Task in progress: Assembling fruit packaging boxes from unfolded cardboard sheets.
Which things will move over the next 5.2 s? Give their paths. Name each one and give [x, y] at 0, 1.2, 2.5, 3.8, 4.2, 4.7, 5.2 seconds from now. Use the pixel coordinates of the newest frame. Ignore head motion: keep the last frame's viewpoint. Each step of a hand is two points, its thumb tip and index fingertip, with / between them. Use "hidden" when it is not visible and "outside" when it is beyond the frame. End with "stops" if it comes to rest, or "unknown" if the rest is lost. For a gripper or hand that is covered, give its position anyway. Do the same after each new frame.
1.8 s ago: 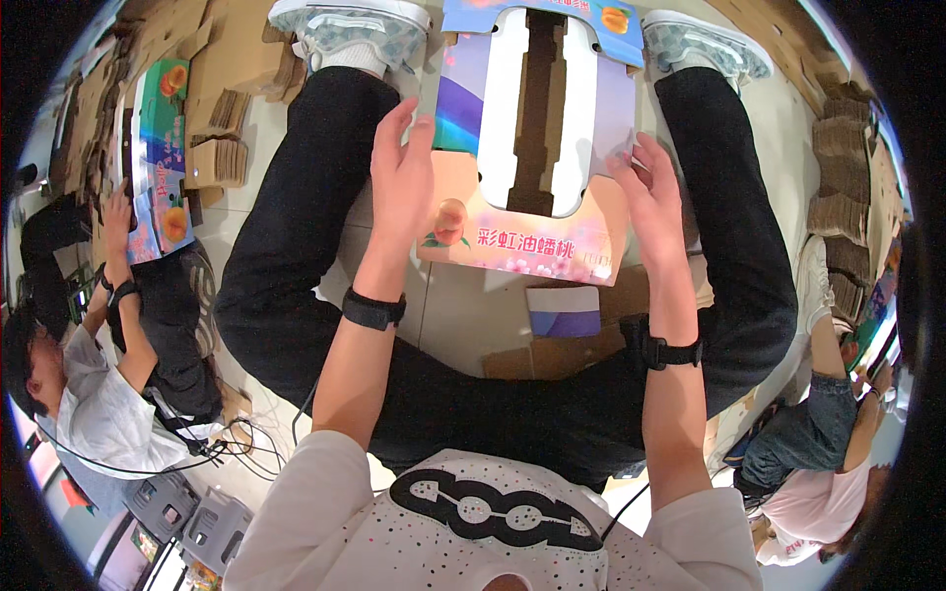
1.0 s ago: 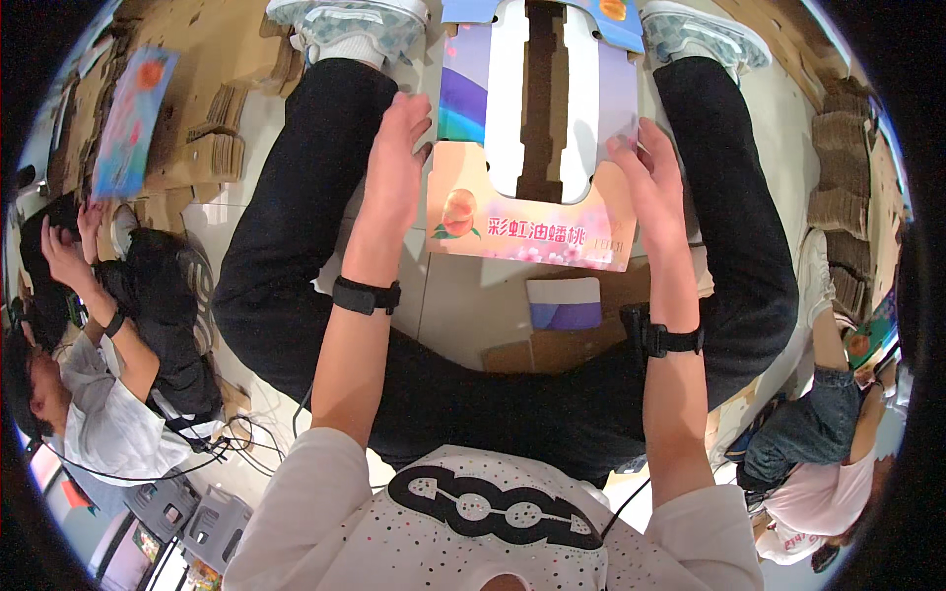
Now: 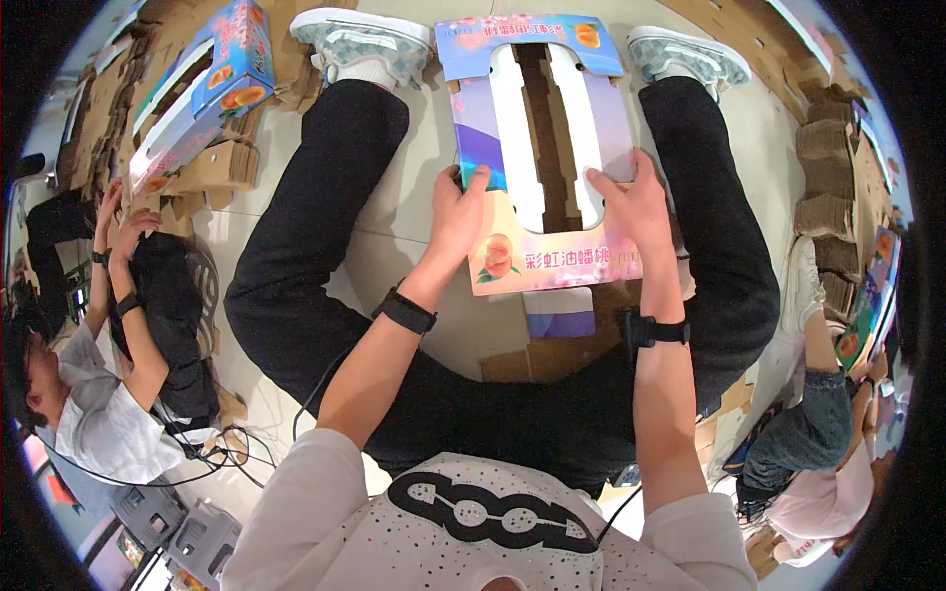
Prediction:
peach-print cardboard fruit box: [547, 148] [551, 126] [551, 142] [530, 144] [534, 129] [547, 134] [546, 135]
left hand: [480, 168]/[467, 171] [481, 154]/[471, 149] [480, 149]/[450, 105] [489, 151]/[463, 91] [503, 122]/[464, 64] [490, 190]/[442, 138] [470, 164]/[462, 145]
right hand: [594, 173]/[631, 156] [607, 182]/[642, 153] [611, 189]/[656, 152] [589, 216]/[613, 191] [579, 212]/[598, 196] [594, 222]/[614, 192] [608, 202]/[623, 188]

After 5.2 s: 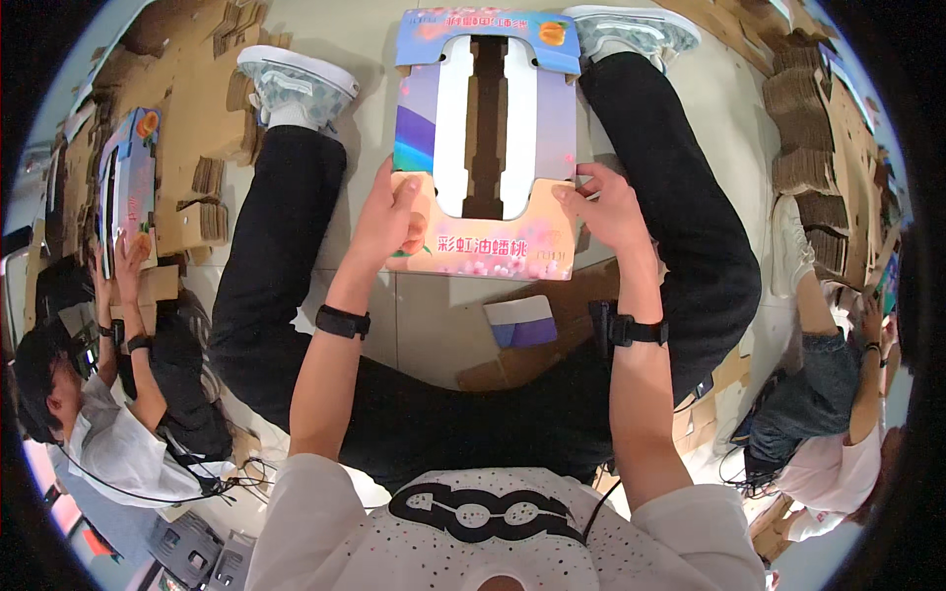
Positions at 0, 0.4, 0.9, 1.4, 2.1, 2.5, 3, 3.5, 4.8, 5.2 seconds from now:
peach-print cardboard fruit box: [486, 136] [492, 130] [489, 143] [489, 143] [490, 146] [488, 154] [467, 152] [466, 150] [463, 153] [462, 145]
left hand: [416, 178]/[409, 160] [406, 170]/[405, 159] [436, 198]/[401, 156] [423, 178]/[420, 173] [395, 166]/[416, 168] [385, 167]/[399, 183] [398, 148]/[356, 114] [394, 77]/[380, 60] [382, 112]/[377, 87] [354, 125]/[337, 111]
right hand: [559, 190]/[576, 172] [546, 193]/[574, 170] [566, 180]/[570, 167] [531, 165]/[566, 153] [541, 152]/[573, 147] [568, 141]/[586, 147] [534, 142]/[565, 109] [554, 79]/[553, 58] [545, 103]/[544, 84] [549, 131]/[584, 110]

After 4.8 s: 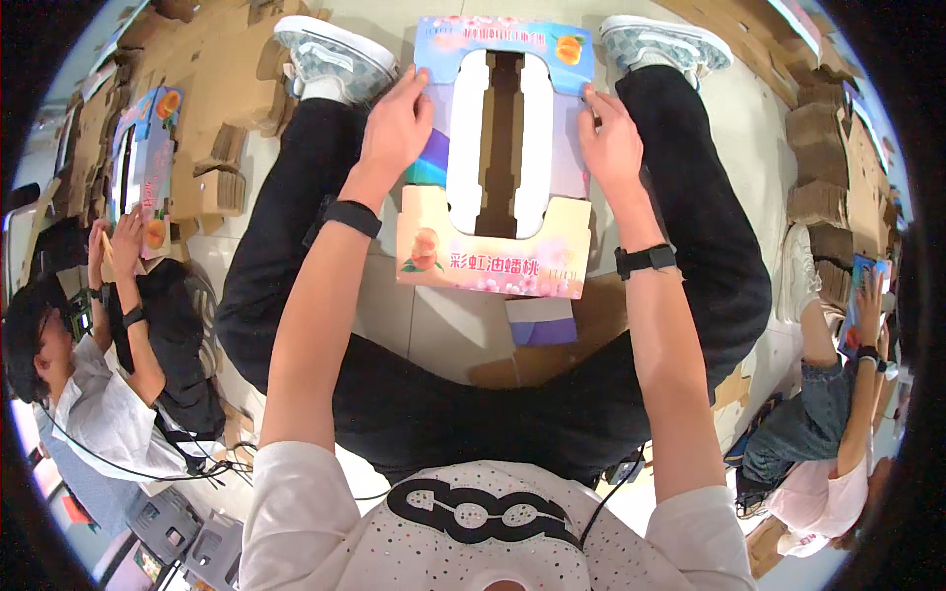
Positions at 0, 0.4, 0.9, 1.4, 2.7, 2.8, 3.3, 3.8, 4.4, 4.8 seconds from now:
peach-print cardboard fruit box: [500, 151] [500, 142] [505, 147] [505, 145] [498, 147] [506, 150] [500, 147] [519, 110] [517, 112] [499, 127]
left hand: [425, 99]/[421, 74] [397, 108]/[377, 93] [394, 160]/[427, 165] [333, 160]/[378, 145] [435, 171]/[428, 180] [447, 180]/[430, 185] [440, 173]/[428, 176] [480, 204]/[471, 193] [429, 177]/[416, 167] [389, 154]/[367, 160]
right hand: [586, 111]/[586, 92] [588, 138]/[621, 122] [564, 181]/[576, 174] [568, 174]/[591, 167] [571, 192]/[611, 166] [571, 207]/[606, 179] [571, 237]/[607, 234] [605, 201]/[653, 182] [515, 226]/[554, 163] [529, 245]/[557, 176]

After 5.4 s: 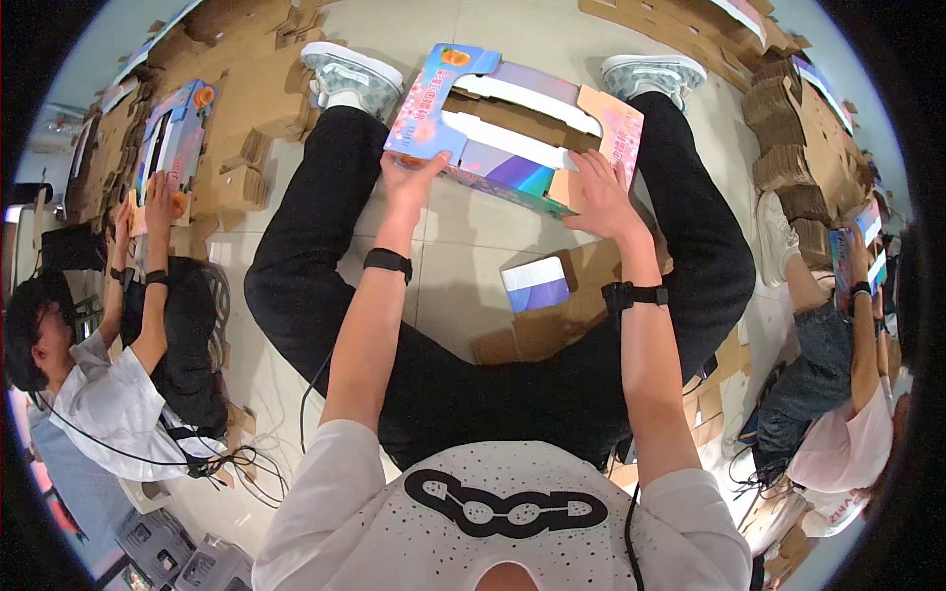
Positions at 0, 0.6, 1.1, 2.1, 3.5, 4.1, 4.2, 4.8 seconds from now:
left hand: [447, 157]/[398, 146] [409, 147]/[384, 151] [416, 149]/[401, 145] [440, 148]/[407, 143] [436, 151]/[398, 143] [449, 151]/[422, 154] [466, 158]/[446, 154] [476, 166]/[454, 148]
right hand: [568, 221]/[572, 155] [545, 212]/[564, 148] [550, 214]/[567, 152] [558, 211]/[570, 147] [549, 215]/[565, 150] [526, 203]/[558, 155] [523, 195]/[559, 152] [576, 168]/[618, 144]

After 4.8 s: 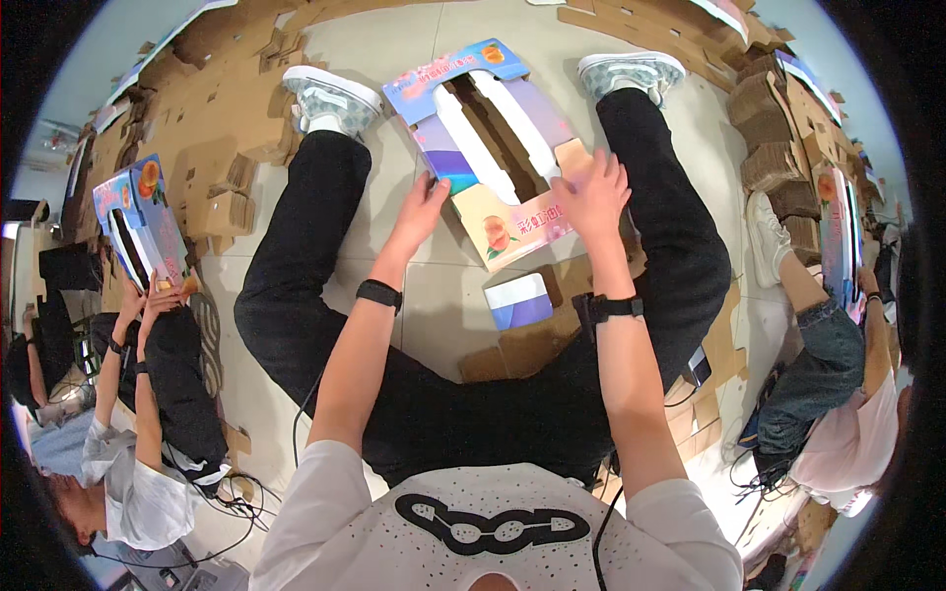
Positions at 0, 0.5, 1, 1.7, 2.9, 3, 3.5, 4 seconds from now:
peach-print cardboard fruit box: [492, 145] [492, 141] [491, 138] [489, 99] [489, 99] [492, 97] [483, 102] [484, 100]
left hand: [454, 184]/[433, 165] [458, 180]/[448, 170] [483, 218]/[478, 204] [424, 126]/[406, 107] outside outside [463, 44]/[472, 50] [400, 90]/[411, 90]
right hand: [557, 179]/[599, 151] [566, 167]/[600, 153] [550, 204]/[552, 187] [629, 97]/[654, 68] [538, 71]/[550, 54] [536, 85]/[549, 69] [518, 124]/[535, 99] [524, 136]/[530, 110]

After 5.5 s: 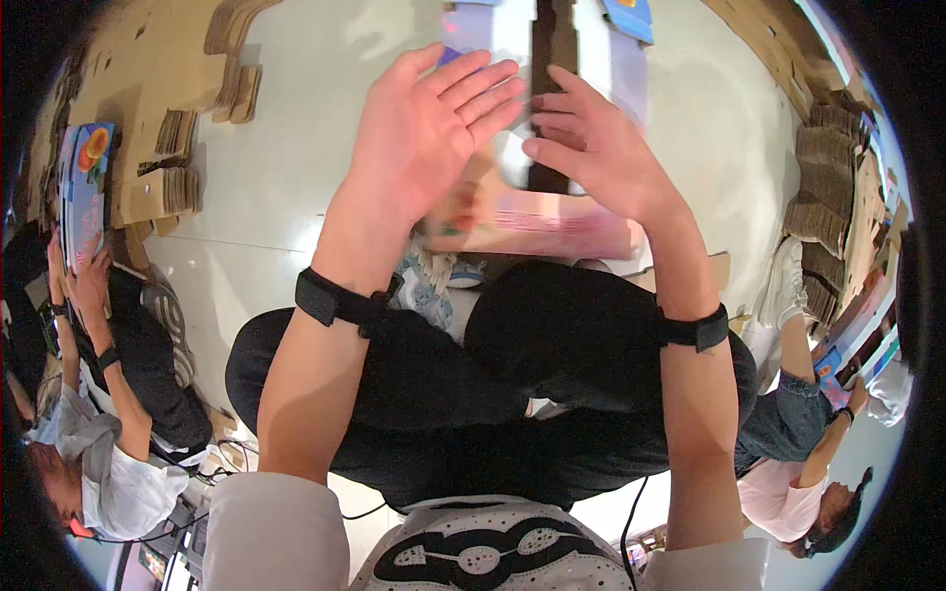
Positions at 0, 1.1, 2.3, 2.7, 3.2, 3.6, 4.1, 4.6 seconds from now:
peach-print cardboard fruit box: [84, 195] [84, 195] [502, 10] [512, 6] [535, 19] [563, 43] stops
left hand: [438, 48]/[488, 60] [392, 47]/[419, 65] [664, 210]/[661, 200] [321, 9]/[282, 9] [292, 6]/outside [308, 2]/outside outside/[281, 7] [481, 45]/[468, 11]
right hand: [534, 151]/[562, 76] [533, 150]/[556, 85] [630, 75]/[652, 58] [611, 85]/[641, 71] [640, 152]/[683, 157] [676, 160]/[720, 191] [360, 356]/[350, 265] [386, 323]/[387, 265]

